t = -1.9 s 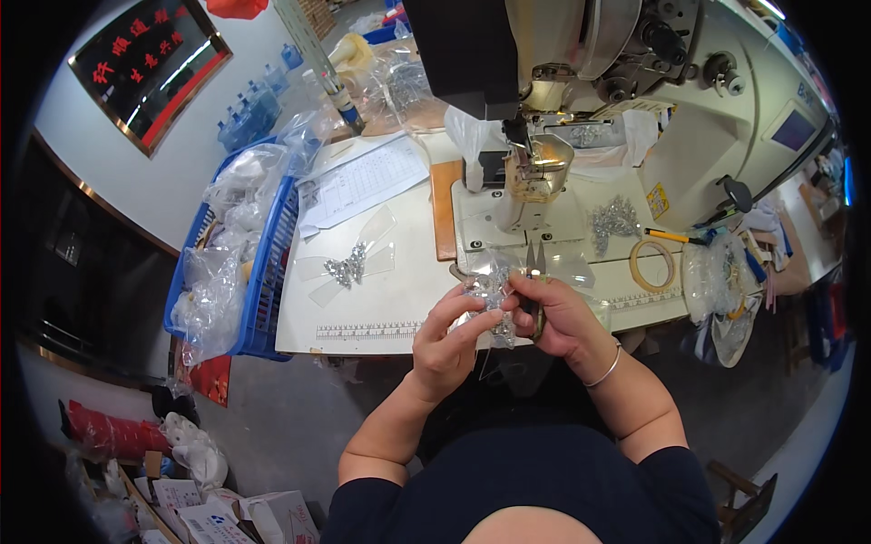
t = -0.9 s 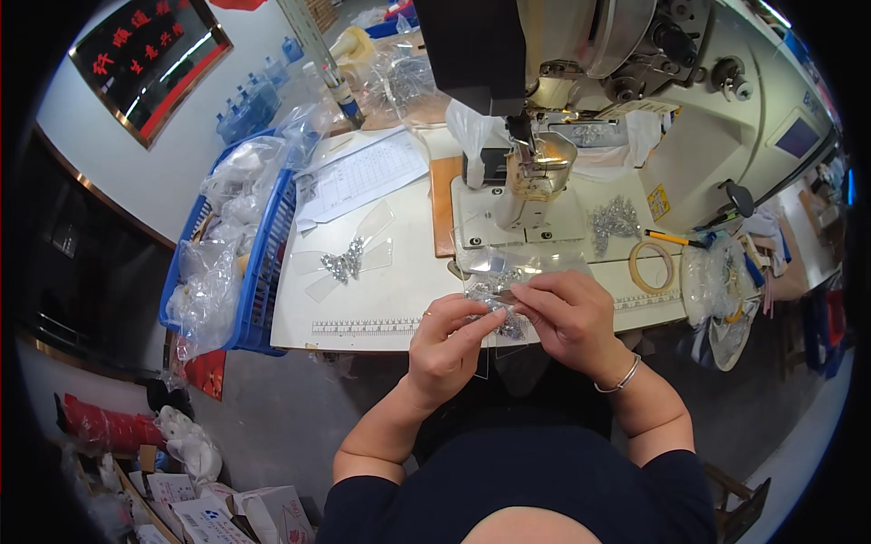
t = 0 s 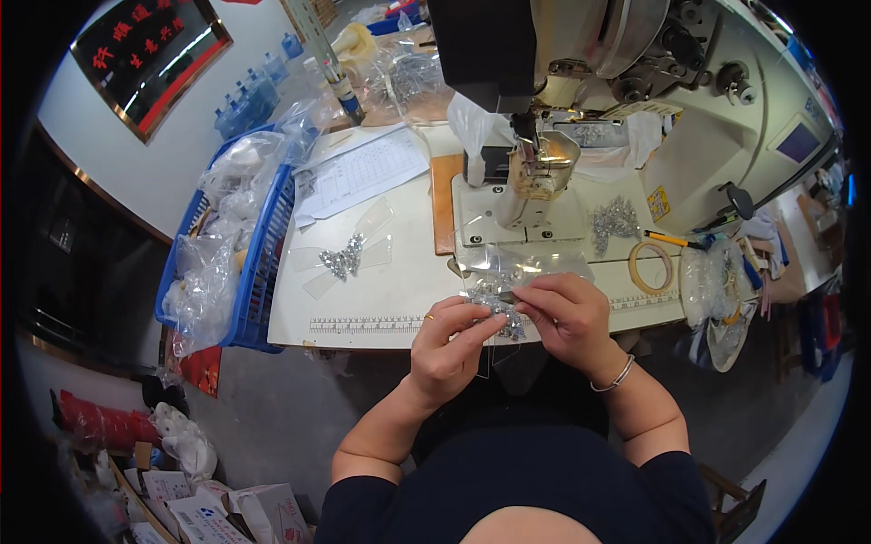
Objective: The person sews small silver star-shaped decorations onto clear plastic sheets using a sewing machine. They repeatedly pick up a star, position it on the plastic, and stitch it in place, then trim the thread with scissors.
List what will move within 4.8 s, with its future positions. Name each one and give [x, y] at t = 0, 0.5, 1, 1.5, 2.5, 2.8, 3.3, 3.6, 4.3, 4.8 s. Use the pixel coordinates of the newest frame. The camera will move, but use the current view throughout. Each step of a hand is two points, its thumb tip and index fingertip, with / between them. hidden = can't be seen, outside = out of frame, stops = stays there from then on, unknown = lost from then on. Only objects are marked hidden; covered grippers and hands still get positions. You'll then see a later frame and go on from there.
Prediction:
thread snips: [508, 296] [508, 295] [506, 295] [537, 283] [519, 296] [529, 286] [607, 266] stops
clear plastic piece with silver butterfly: [501, 311] [501, 310] [500, 310] [435, 284] [458, 299] [459, 300] [491, 257] [505, 266] [491, 289] [486, 293]
left hand: [481, 320]/[499, 318] [483, 320]/[496, 316] [483, 319]/[495, 318] [429, 300]/[440, 277] [451, 308]/[462, 284] [453, 308]/[467, 284] [492, 288]/[464, 262] [514, 326]/[497, 305] [472, 299]/[456, 261] [445, 295]/[459, 260]
right hand: [522, 307]/[524, 290] [524, 308]/[524, 291] [524, 308]/[525, 293] [547, 300]/[550, 278] [507, 297]/[505, 282] [515, 290]/[516, 275] [530, 333]/[533, 268] [538, 269]/[542, 238] [527, 290]/[522, 270] [519, 288]/[521, 268]

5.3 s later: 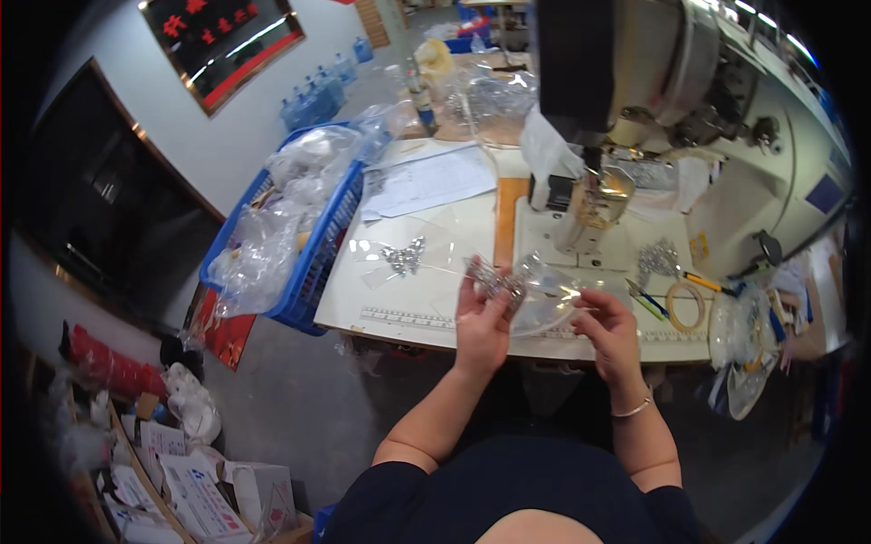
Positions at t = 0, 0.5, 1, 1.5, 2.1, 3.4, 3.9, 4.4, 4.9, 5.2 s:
clear plastic piece with silver butterfly: [495, 283] [399, 259] [413, 250] stops
silver butterfly decoration: hidden hidden [658, 258] [658, 258] [658, 258] [625, 279] [584, 306] stops
clear plastic bow-shaped sheet: [561, 299] [561, 299] [561, 299] [584, 307] [590, 301] [614, 319] [577, 315] stops
left hand: [497, 294]/[471, 258] [386, 281]/[362, 268] [441, 274]/[432, 244] [560, 308]/[571, 276] [570, 303]/[577, 298] [602, 316]/[613, 291] [573, 304]/[575, 288] [567, 301]/[567, 287] stops
right hand: [579, 317]/[582, 292] [646, 311]/[644, 302] [643, 330]/[648, 322] [610, 344]/[622, 326] [602, 329]/[611, 324] [624, 276]/[619, 268] [594, 306]/[590, 296] stops

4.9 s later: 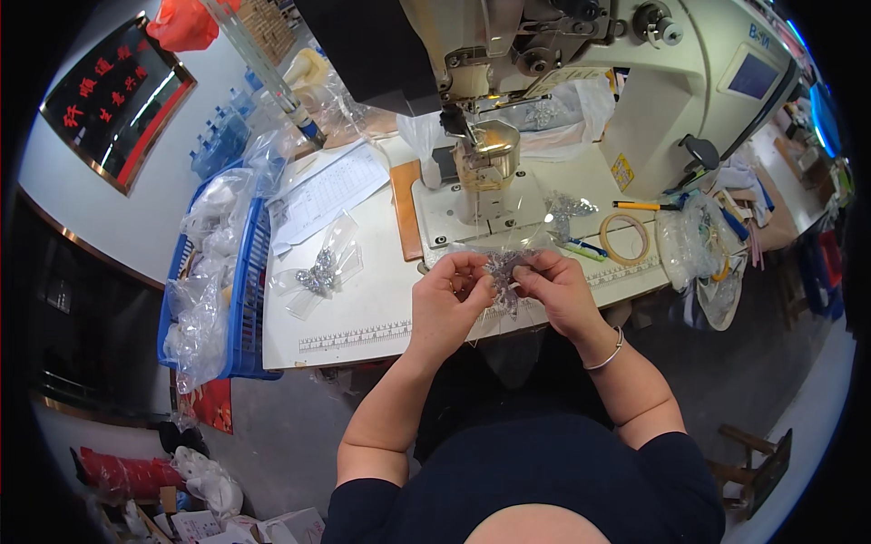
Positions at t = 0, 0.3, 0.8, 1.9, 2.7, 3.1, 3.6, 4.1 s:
left hand: [488, 281]/[482, 262] [488, 282]/[482, 262] [490, 282]/[484, 261] [497, 283]/[477, 254] [508, 291]/[503, 281] [503, 289]/[506, 281] [487, 280]/[486, 272] [482, 281]/[481, 272]
right hand: [519, 271]/[508, 266] [520, 270]/[509, 265] [521, 268]/[513, 265] [511, 283]/[513, 257] [516, 273]/[511, 267] [513, 267]/[520, 282] [510, 297]/[511, 301] [512, 307]/[512, 306]

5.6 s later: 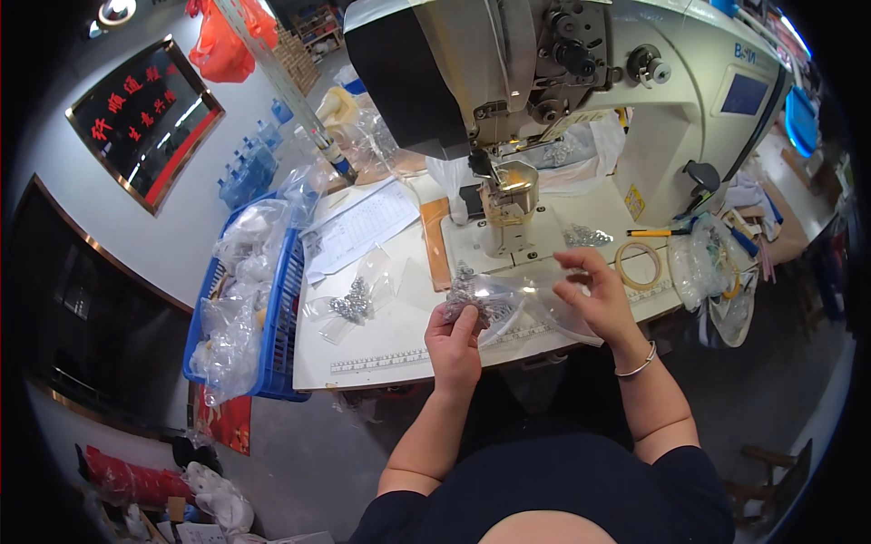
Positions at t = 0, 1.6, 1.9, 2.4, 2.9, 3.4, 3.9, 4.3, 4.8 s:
silver butterfly decoration: [465, 296] [520, 324] [523, 328] [523, 332] [524, 328] [528, 325] [521, 334] [520, 290] [505, 257]
clear plastic bow-shaped sheet: [483, 302] [521, 332] [522, 335] [524, 338] [525, 336] [529, 330] [522, 341] [520, 297] [507, 267]
left hand: [470, 308]/[466, 304] [518, 336]/[508, 315] [520, 333]/[516, 324] [513, 334]/[510, 320] [517, 328]/[514, 315] [518, 333]/[511, 320] [525, 335]/[521, 319] [518, 286]/[526, 261] [470, 309]/[491, 232]
right hand: [556, 287]/[560, 255] [542, 316]/[540, 303] [554, 321]/[544, 296] [526, 326]/[528, 303] [533, 319]/[533, 301] [570, 289]/[601, 244] [537, 327]/[543, 319] [538, 272]/[545, 270] [527, 247]/[538, 247]

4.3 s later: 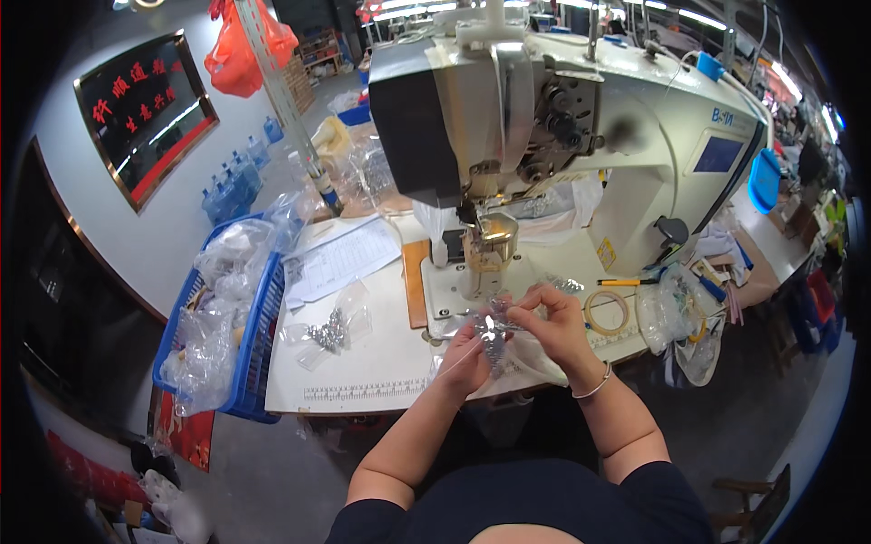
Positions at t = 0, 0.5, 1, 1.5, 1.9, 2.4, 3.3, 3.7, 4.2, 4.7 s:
silver butterfly decoration: [493, 332] [481, 301] [477, 259] [474, 240] [472, 244] [468, 246] [467, 248] [468, 249] [469, 295] [456, 344]
clear plastic bow-shaped sheet: [493, 339] [482, 310] [476, 269] [462, 247] [457, 251] [449, 254] [455, 254] [458, 255] [469, 301] [463, 347]
left hand: [491, 328]/[500, 306] [448, 347]/[469, 277] [470, 271]/[469, 253] [459, 234]/[464, 228] [463, 232]/[465, 227] [459, 235]/[460, 228] [453, 235]/[460, 230] [453, 236]/[455, 228] [459, 298]/[469, 266] [460, 348]/[462, 312]
right hand: [511, 316]/[518, 314] [502, 293]/[512, 293] [495, 258]/[507, 262] [489, 228]/[499, 236] [489, 230]/[497, 236] [488, 230]/[494, 233] [488, 229]/[491, 228] [490, 229]/[493, 226] [506, 288]/[510, 277] [582, 331]/[577, 316]

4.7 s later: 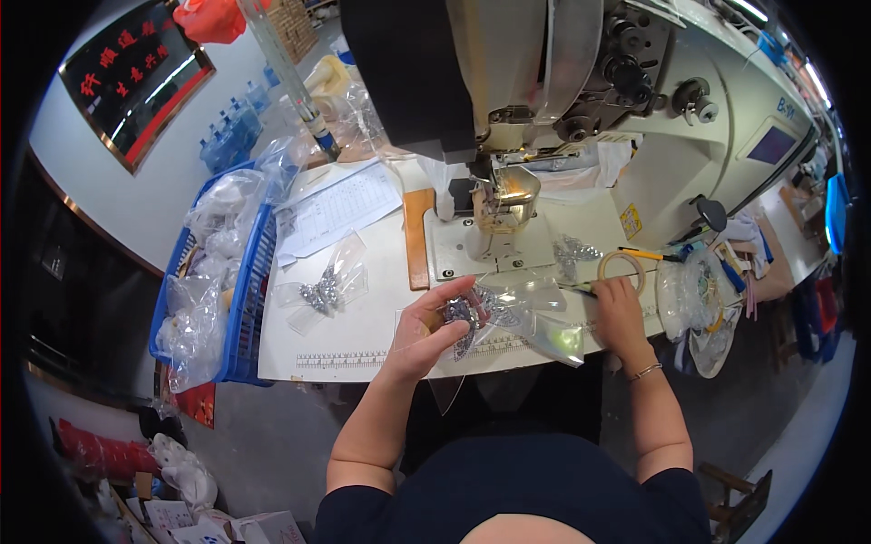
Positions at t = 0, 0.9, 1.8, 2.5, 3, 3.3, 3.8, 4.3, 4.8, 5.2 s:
thread snips: [582, 288] [515, 335] [527, 357] [524, 370] [522, 365] [522, 362] [525, 356] [517, 358] [611, 283] [602, 308]
silver butterfly decoration: [463, 317] [465, 343] [484, 350] [499, 381] [501, 376] [499, 373] [500, 366] [502, 366] [463, 318] [487, 337]
clear plastic bow-shaped sheet: [471, 321] [471, 351] [484, 342] [496, 366] [497, 363] [496, 360] [496, 354] [495, 353] [472, 321] [487, 343]
left hand: [468, 324]/[472, 279] [468, 356]/[484, 312] [470, 371]/[493, 374] [480, 403]/[495, 402] [481, 395]/[496, 399] [482, 391]/[499, 396] [484, 383]/[501, 388] [486, 380]/[501, 383] [451, 332]/[447, 283] [471, 349]/[482, 301]
right hand: [599, 305]/[596, 288] [531, 342]/[519, 319] [542, 369]/[543, 344] [549, 369]/[533, 355] [543, 368]/[530, 351] [543, 365]/[532, 351] [548, 366]/[544, 346] [533, 368]/[533, 348] [601, 284]/[609, 268] [543, 339]/[529, 315]

